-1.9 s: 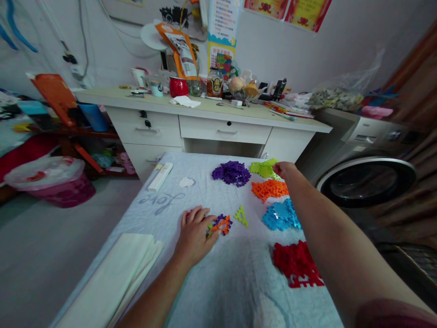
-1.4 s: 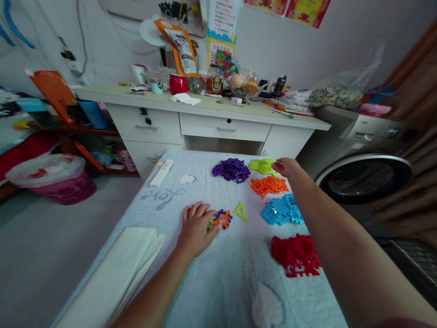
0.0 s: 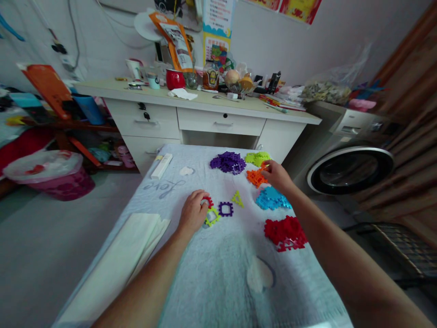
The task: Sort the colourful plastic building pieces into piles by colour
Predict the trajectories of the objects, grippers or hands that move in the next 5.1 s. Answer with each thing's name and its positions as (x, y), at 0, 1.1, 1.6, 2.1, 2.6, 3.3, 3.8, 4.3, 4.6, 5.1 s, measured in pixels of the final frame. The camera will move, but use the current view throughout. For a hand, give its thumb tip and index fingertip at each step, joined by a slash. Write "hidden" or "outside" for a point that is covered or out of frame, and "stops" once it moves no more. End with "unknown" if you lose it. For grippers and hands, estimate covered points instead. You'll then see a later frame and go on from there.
lime green triangle piece: (237, 199) (237, 199) (237, 199) (235, 200) (237, 198) (255, 162) hidden hidden hidden hidden
left hand: (205, 203)/(210, 197) (205, 203)/(210, 198) (205, 204)/(211, 199) (204, 203)/(208, 199) (210, 206)/(210, 200) (213, 209)/(213, 200) (212, 208)/(213, 200) (212, 208)/(213, 200) (211, 209)/(213, 201) (208, 211)/(213, 201)

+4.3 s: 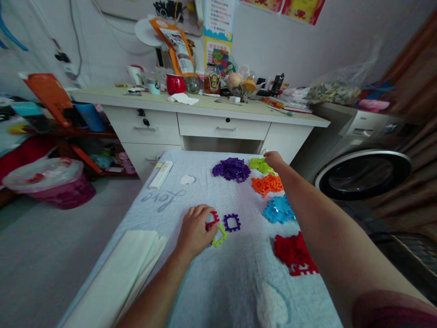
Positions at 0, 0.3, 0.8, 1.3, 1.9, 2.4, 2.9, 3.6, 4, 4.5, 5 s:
purple square frame piece: (232, 222) (232, 222) (232, 222) (234, 224) (248, 174) (231, 169) hidden hidden hidden hidden hidden
red square frame piece: (213, 219) (213, 219) (213, 219) (213, 219) (213, 219) (213, 219) (213, 219) (212, 220) (216, 220) (243, 221) (345, 249)
left hand: (215, 223)/(216, 214) (214, 224)/(216, 214) (211, 228)/(216, 216) (222, 252)/(221, 213) (220, 241)/(223, 218) (220, 241)/(222, 219) (221, 240)/(220, 210) (204, 225)/(212, 206) (209, 226)/(212, 205) (222, 238)/(219, 215) (222, 239)/(220, 221)
right hand: (265, 161)/(262, 157) (263, 161)/(260, 157) (241, 217)/(234, 210) (240, 228)/(236, 219) (254, 176)/(253, 174) (234, 172)/(229, 169) (232, 194)/(227, 193) (220, 221)/(214, 219) (220, 218)/(217, 220) (242, 220)/(239, 219) (337, 250)/(331, 248)

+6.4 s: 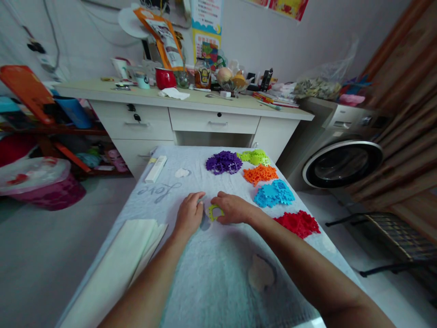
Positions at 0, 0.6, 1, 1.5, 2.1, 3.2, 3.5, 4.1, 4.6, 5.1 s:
lime green square frame piece: (215, 212) (260, 148) (263, 150) hidden hidden hidden hidden hidden hidden hidden
right hand: (219, 219)/(213, 207) (262, 151)/(264, 150) (262, 152)/(264, 152) (262, 152)/(260, 151) (242, 159)/(242, 150) (249, 161)/(243, 157) (249, 162)/(243, 159) (249, 163)/(243, 160) (252, 158)/(245, 155) (236, 199)/(225, 192)

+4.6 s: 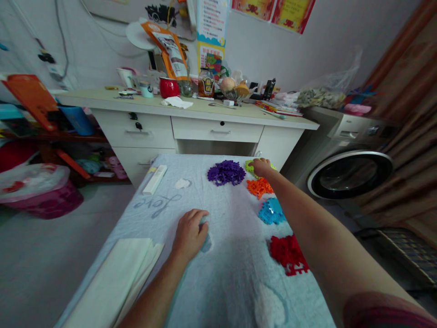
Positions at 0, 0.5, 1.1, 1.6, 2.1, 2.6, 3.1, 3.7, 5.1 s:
pile of red plastic pieces: (288, 254) (288, 254) (288, 254) (288, 254) (303, 258) (301, 259) (282, 269) (233, 238) (236, 238)
left hand: (206, 222)/(209, 215) (206, 224)/(210, 217) (206, 227)/(210, 220) (206, 227)/(210, 220) (209, 230)/(211, 224) (245, 272)/(239, 231) (272, 316)/(263, 244) (222, 234)/(209, 209) (215, 226)/(215, 220)
right hand: (257, 169)/(248, 165) (240, 217)/(228, 208) (227, 251)/(224, 238) (303, 231)/(295, 224) (317, 237)/(313, 231) (307, 240)/(309, 230) (287, 245)/(286, 231) (259, 231)/(260, 215) (278, 255)/(276, 236)

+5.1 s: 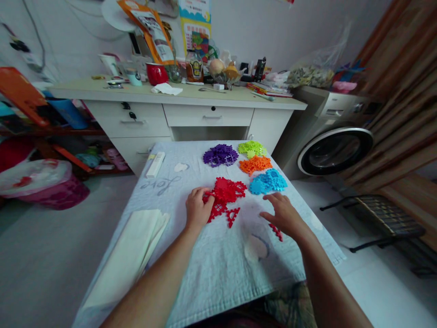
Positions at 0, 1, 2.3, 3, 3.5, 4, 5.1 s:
pile of red plastic pieces: (225, 196) (227, 196) (201, 195) stops
pile of blue plastic pieces: (268, 182) (266, 182) (224, 194) (228, 205) stops
pile of orange plastic pieces: (255, 165) (255, 165) (255, 165) (251, 164) (247, 168) (226, 186) (237, 192)
left hand: (210, 196)/(210, 192) (227, 207)/(221, 191) (200, 191)/(188, 178) (214, 195)/(208, 183) (205, 192)/(200, 180) (204, 189)/(198, 177) (196, 186)/(192, 177)
right hand: (262, 213)/(260, 200) (280, 167)/(282, 167) (223, 185)/(223, 176) (258, 154)/(263, 153) (249, 167)/(251, 164) (232, 178)/(228, 171) (221, 146)/(225, 143)

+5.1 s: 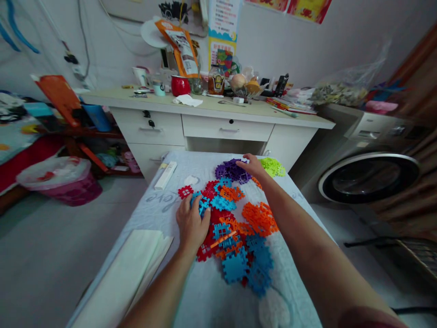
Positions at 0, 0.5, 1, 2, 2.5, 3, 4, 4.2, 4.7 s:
pile of purple plastic pieces: (232, 171) (232, 172) (232, 194) (251, 198) stops
pile of lime green plastic pieces: (272, 167) (272, 167) (272, 167) (272, 167) (267, 167) (260, 167) (259, 179) (260, 180) (255, 181)
left hand: (206, 208)/(202, 196) (206, 211)/(202, 195) (209, 213)/(198, 194) (260, 196)/(259, 189) (214, 199)/(211, 195) (212, 201)/(211, 197) (211, 202)/(211, 198) (211, 202)/(211, 198) (210, 195)/(209, 194)
right hand: (237, 163)/(241, 160) (229, 169)/(234, 162) (233, 205)/(230, 193) (273, 193)/(264, 193) (272, 165)/(282, 162) (264, 171)/(266, 169) (246, 167)/(250, 161) (250, 171)/(251, 164) (241, 182)/(236, 179)

